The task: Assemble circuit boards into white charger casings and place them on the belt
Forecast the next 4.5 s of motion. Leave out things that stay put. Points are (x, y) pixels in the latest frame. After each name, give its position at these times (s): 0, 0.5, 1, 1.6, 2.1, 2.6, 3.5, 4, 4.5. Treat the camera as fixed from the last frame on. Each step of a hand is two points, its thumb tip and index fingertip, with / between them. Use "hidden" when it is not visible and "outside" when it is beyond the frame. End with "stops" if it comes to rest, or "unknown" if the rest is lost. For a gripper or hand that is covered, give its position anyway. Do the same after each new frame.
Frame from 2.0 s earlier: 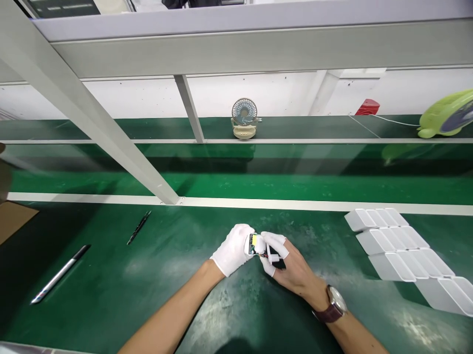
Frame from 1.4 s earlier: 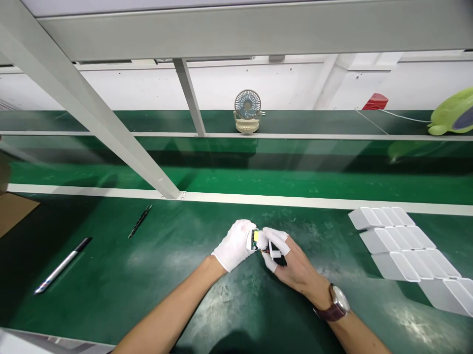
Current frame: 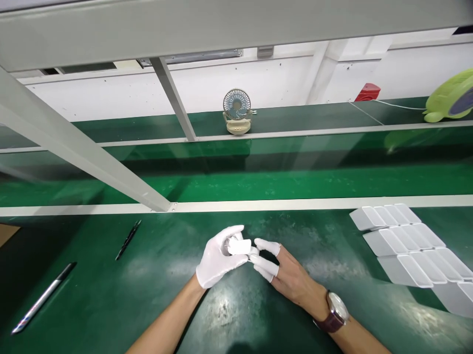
white charger casing: (252, 253) (249, 257) outside (245, 284) (245, 271) (253, 339) (253, 302) (269, 294) (268, 299)
circuit board with white plug cap: (239, 246) (235, 248) (234, 255) (233, 253) (234, 250) (252, 258) (255, 243) (262, 243) (258, 248)
left hand: (247, 258)/(243, 230) (247, 263)/(241, 249) (221, 245)/(234, 225) (244, 247)/(246, 247) (243, 246)/(245, 242) (263, 268)/(255, 239) (256, 258)/(245, 229) (260, 257)/(256, 234) (261, 258)/(256, 234)
right hand: (266, 269)/(252, 258) (262, 270)/(248, 260) (262, 266)/(249, 259) (259, 267)/(250, 254) (255, 270)/(248, 264) (269, 247)/(257, 243) (267, 259)/(261, 249) (270, 245)/(263, 235) (272, 243)/(264, 240)

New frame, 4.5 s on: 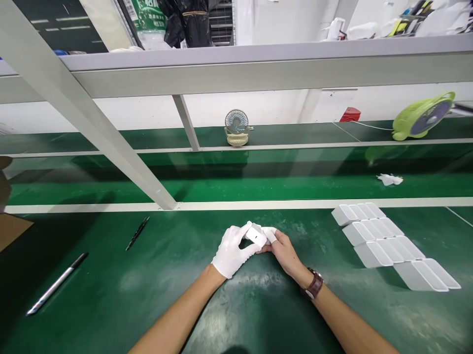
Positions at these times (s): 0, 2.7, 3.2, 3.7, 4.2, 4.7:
white charger casing: (256, 237) (102, 183) stops
circuit board with white plug cap: (252, 227) (88, 181) stops
circuit board with white plug cap: (389, 180) (389, 180) (389, 180) (389, 180) (286, 182) (261, 194)
right hand: (264, 230)/(258, 230) (257, 248)/(252, 233) (257, 248)/(251, 234) (266, 233)/(262, 220) (279, 188)/(286, 183) (275, 195)/(271, 194)

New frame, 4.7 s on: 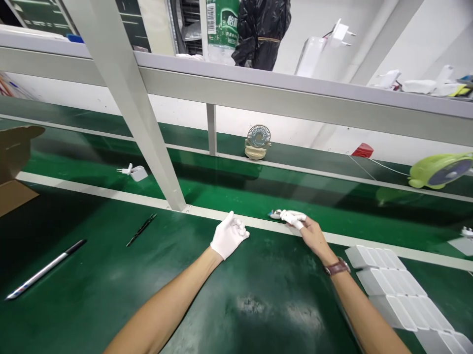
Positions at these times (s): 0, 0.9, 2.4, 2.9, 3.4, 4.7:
circuit board with white plug cap: (282, 215) (292, 259) (290, 253) (301, 248) (308, 252) (297, 250)
white charger casing: (446, 343) (454, 331) (258, 243) stops
left hand: (233, 212)/(237, 224) (251, 219)/(251, 227) (244, 241)/(241, 235) unknown
right hand: (293, 218)/(287, 216) (460, 349)/(463, 341) (293, 263)/(292, 241) (300, 255)/(300, 240) (285, 279)/(278, 298) (298, 257)/(300, 240)

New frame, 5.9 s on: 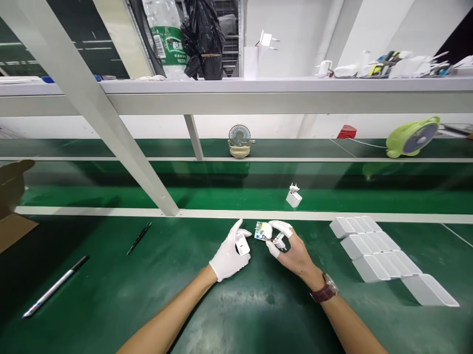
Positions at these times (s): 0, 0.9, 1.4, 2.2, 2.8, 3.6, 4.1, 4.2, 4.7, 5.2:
circuit board with white plug cap: (265, 232) (247, 245) (242, 245) (243, 236) (244, 245) (235, 224) (221, 228) (223, 240) (239, 225) (253, 235)
white charger casing: (242, 245) (240, 251) (239, 252) (240, 249) (245, 244) (241, 239) (230, 241) (235, 244) (248, 234) (260, 238)
left hand: (247, 255)/(244, 220) (243, 257)/(247, 236) (244, 257)/(248, 240) (247, 258)/(248, 240) (254, 262)/(253, 245) (236, 237)/(243, 236) (222, 238)/(227, 226) (228, 240)/(231, 227) (226, 232)/(234, 233) (222, 230)/(232, 232)
right hand: (273, 240)/(272, 223) (262, 266)/(256, 250) (260, 269)/(253, 250) (259, 267)/(252, 245) (266, 256)/(260, 243) (254, 264)/(244, 252) (252, 260)/(242, 250) (250, 262)/(240, 254) (248, 263)/(241, 249) (248, 259)/(241, 253)

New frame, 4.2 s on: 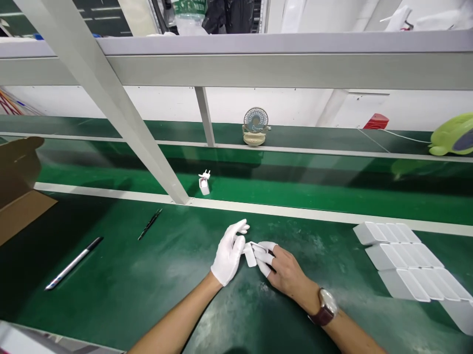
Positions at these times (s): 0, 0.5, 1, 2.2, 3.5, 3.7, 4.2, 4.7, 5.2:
circuit board with white plug cap: (250, 254) (286, 227) (302, 253) (323, 234) (257, 170) stops
white charger casing: (259, 253) (296, 230) (325, 256) (304, 249) (250, 181) stops
left hand: (242, 237)/(245, 222) (239, 227)/(247, 229) (235, 224)/(245, 226) (265, 252)/(260, 234) (273, 232)/(268, 229) (269, 229)/(268, 227) (263, 228)/(271, 232) (266, 227)/(273, 236) (264, 229)/(258, 247)
right hand: (263, 261)/(254, 252) (261, 261)/(254, 247) (262, 258)/(255, 251) (271, 249)/(268, 233) (264, 255)/(260, 249) (261, 251)/(262, 251) (265, 247)/(263, 252) (264, 247)/(265, 253) (262, 252)/(259, 244)

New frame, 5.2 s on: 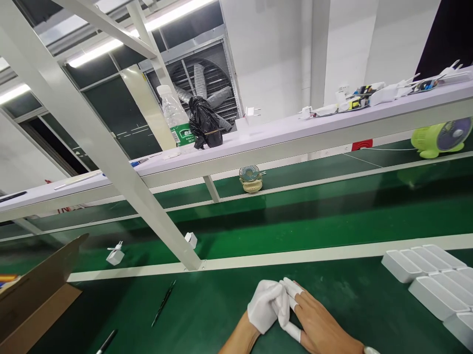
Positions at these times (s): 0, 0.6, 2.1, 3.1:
left hand: (280, 284)/(280, 310) (287, 294)/(284, 319) (296, 298)/(304, 298) (281, 273)/(279, 294)
right hand: (291, 319)/(285, 306) (298, 325)/(289, 320) (294, 329)/(290, 322) (364, 308)/(355, 290)

